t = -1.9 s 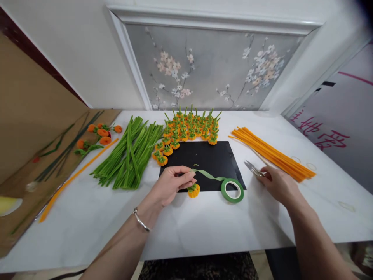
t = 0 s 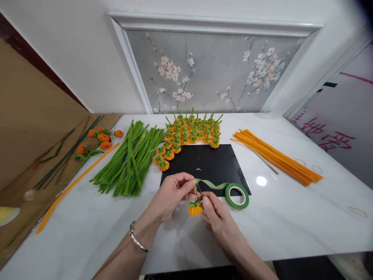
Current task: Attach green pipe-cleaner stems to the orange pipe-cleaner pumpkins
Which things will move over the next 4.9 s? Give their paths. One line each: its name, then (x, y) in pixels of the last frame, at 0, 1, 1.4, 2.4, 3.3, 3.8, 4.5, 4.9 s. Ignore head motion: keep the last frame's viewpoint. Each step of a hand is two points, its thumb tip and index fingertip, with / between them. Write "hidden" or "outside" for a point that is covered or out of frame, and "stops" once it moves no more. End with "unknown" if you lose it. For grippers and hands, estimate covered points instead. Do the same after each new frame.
orange pipe-cleaner pumpkin with green stem: (195, 208) (191, 201) (193, 201) (192, 199) (198, 199) (202, 195) hidden hidden
silver thread snips: (200, 194) (199, 202) (265, 177) (261, 183) stops
left hand: (199, 181)/(196, 185) (195, 177)/(195, 179) (194, 176)/(197, 179) (190, 175)/(191, 183) (189, 177)/(189, 177) (189, 174)/(187, 179) (194, 178)/(190, 192) (192, 184)/(197, 190)
right hand: (204, 197)/(196, 201) (202, 204)/(195, 208) (263, 181)/(263, 172) (188, 184)/(188, 188) (191, 182)/(192, 192) (193, 179)/(197, 192) (199, 182)/(194, 183) (204, 184)/(204, 191)

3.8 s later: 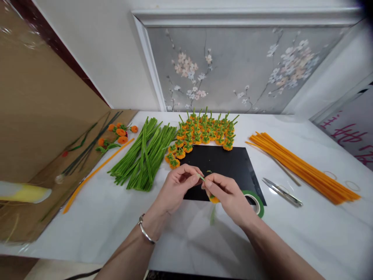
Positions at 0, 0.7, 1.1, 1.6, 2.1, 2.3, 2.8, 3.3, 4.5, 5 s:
orange pipe-cleaner pumpkin with green stem: (214, 198) hidden hidden hidden (202, 157) (209, 161) (215, 162) (218, 165) (200, 155) (211, 156)
left hand: (201, 175)/(198, 179) (206, 179)/(200, 193) (203, 185)/(208, 191) (205, 184)/(206, 186) (203, 178)/(203, 185) (208, 186)/(207, 195) (206, 181)/(209, 185) (209, 182)/(213, 190) (207, 179)/(211, 186) (210, 178)/(218, 187)
right hand: (205, 180)/(208, 194) (211, 184)/(205, 185) (215, 186)/(214, 194) (215, 182)/(212, 187) unknown

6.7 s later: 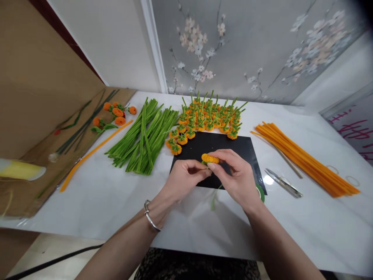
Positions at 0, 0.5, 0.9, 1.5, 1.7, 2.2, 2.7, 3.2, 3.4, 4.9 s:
orange pipe-cleaner pumpkin with green stem: (210, 159) (218, 156) (213, 149) (216, 159) (214, 157) (216, 156) (210, 151) (215, 154) (220, 151) (215, 153)
left hand: (214, 171)/(211, 173) (215, 173)/(213, 171) (210, 168)/(210, 172) (210, 169)/(211, 171) (211, 169)/(211, 171) (213, 172)/(214, 174) (213, 168)/(214, 172) (212, 170)/(215, 171) (216, 174)/(214, 159) (217, 173)/(210, 178)
right hand: (212, 163)/(208, 157) (216, 160)/(218, 155) (218, 161)/(212, 165) (210, 165)/(211, 173) (211, 164)/(212, 170) (211, 165)/(212, 169) (214, 162)/(211, 167) (212, 163)/(216, 170) (215, 160)/(219, 167) (213, 162)/(217, 171)

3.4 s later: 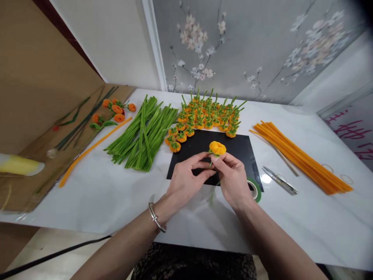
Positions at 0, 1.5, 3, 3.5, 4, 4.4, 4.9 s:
orange pipe-cleaner pumpkin with green stem: (217, 149) (212, 151) (188, 143) (191, 151) (195, 152) (193, 149) (191, 149)
left hand: (213, 171)/(212, 156) (215, 170)/(208, 175) (198, 154)/(205, 153) (202, 157)/(205, 156) (203, 159)/(205, 165) (201, 157)/(203, 161) (202, 159)/(207, 158)
right hand: (213, 157)/(217, 164) (211, 159)/(215, 168) (203, 163)/(200, 165) (204, 165)/(201, 169) (203, 170)/(200, 183) (199, 166)/(200, 174) (208, 156)/(207, 158)

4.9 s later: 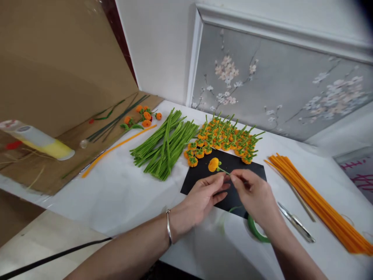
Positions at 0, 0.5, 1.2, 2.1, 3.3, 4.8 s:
orange pipe-cleaner pumpkin with green stem: (214, 165) (201, 161) (205, 157) stops
orange pipe-cleaner pumpkin with green stem: (247, 159) (247, 159) (247, 159) (247, 159) (247, 159) (244, 192)
green floral tape roll: (259, 228) (259, 228) (259, 228) (267, 218) (327, 267) (327, 267)
left hand: (227, 178)/(229, 178) (235, 196)/(237, 197) (220, 177)/(226, 180) (235, 224)/(233, 206) (239, 183)/(248, 175) (241, 196)/(260, 200)
right hand: (231, 176)/(228, 178) (213, 155)/(210, 159) (272, 191)/(268, 185) (280, 215)/(274, 201) (252, 185)/(246, 189) (272, 182)/(265, 181)

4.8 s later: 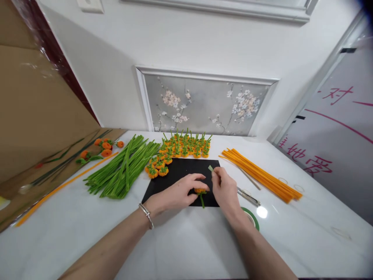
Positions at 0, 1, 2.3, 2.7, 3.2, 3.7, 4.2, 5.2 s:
orange pipe-cleaner pumpkin with green stem: (200, 191) (197, 185) (193, 171) (191, 168) (192, 169) (192, 171) (192, 176) (188, 174)
left hand: (194, 194)/(210, 191) (199, 185)/(201, 177) (195, 165)/(193, 168) (194, 167)/(192, 164) (195, 166)/(192, 168) (196, 168)/(197, 170) (194, 172)/(195, 175) (196, 171)/(189, 172)
right hand: (215, 173)/(212, 175) (207, 181)/(204, 185) (197, 165)/(198, 170) (194, 162)/(194, 167) (198, 164)/(194, 166) (198, 167)/(195, 166) (195, 164)/(197, 171) (191, 170)/(193, 172)

